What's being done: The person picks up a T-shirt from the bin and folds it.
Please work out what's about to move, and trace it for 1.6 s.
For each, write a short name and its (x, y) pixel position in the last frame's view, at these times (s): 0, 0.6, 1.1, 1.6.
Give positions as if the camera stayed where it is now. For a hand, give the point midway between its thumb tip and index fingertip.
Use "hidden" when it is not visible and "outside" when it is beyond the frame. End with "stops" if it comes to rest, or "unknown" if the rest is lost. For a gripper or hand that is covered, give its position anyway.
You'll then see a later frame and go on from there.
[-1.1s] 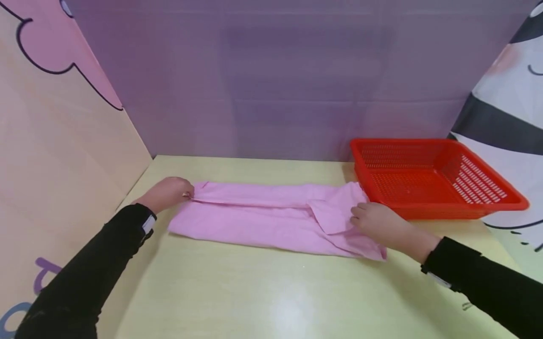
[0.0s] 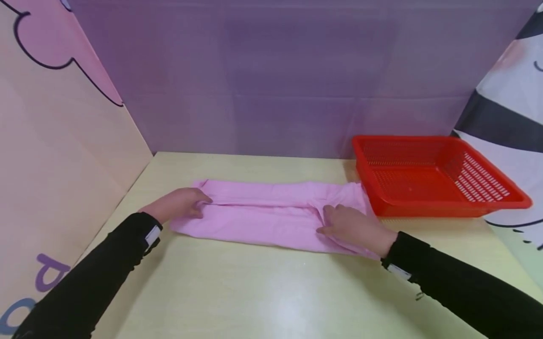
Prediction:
left hand: (209, 210) (215, 226) (240, 237) (286, 247)
right hand: (323, 224) (304, 199) (285, 193) (279, 193)

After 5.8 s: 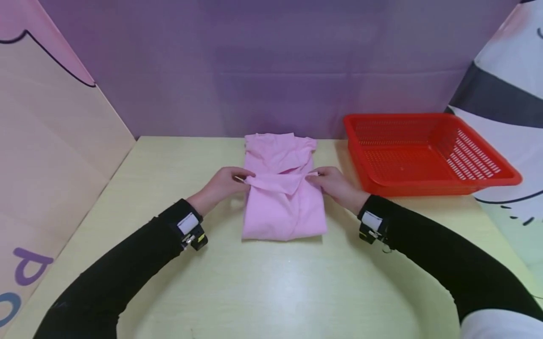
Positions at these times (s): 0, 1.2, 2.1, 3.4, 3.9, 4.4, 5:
pink T-shirt: (283, 190) (283, 189) (282, 188) (282, 188) (282, 188) (282, 197) (282, 205)
left hand: (254, 181) (245, 174) (246, 176) (246, 165) (277, 218) (277, 234) (272, 250)
right hand: (308, 178) (311, 178) (313, 179) (309, 174) (301, 215) (303, 231) (303, 256)

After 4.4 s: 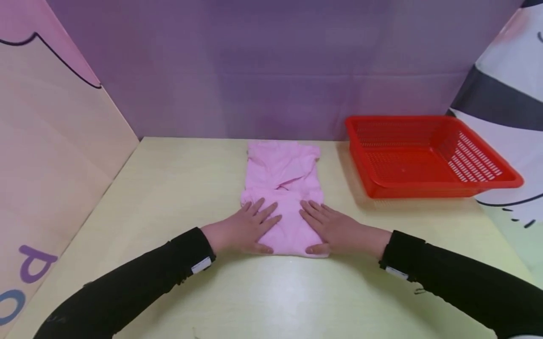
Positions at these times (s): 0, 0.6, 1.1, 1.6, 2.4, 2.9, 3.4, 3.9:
left hand: (279, 234) (273, 250) (269, 257) (265, 223) (261, 158) (258, 170) (270, 165) (282, 199)
right hand: (304, 232) (304, 256) (310, 253) (320, 222) (314, 156) (312, 169) (307, 171) (302, 199)

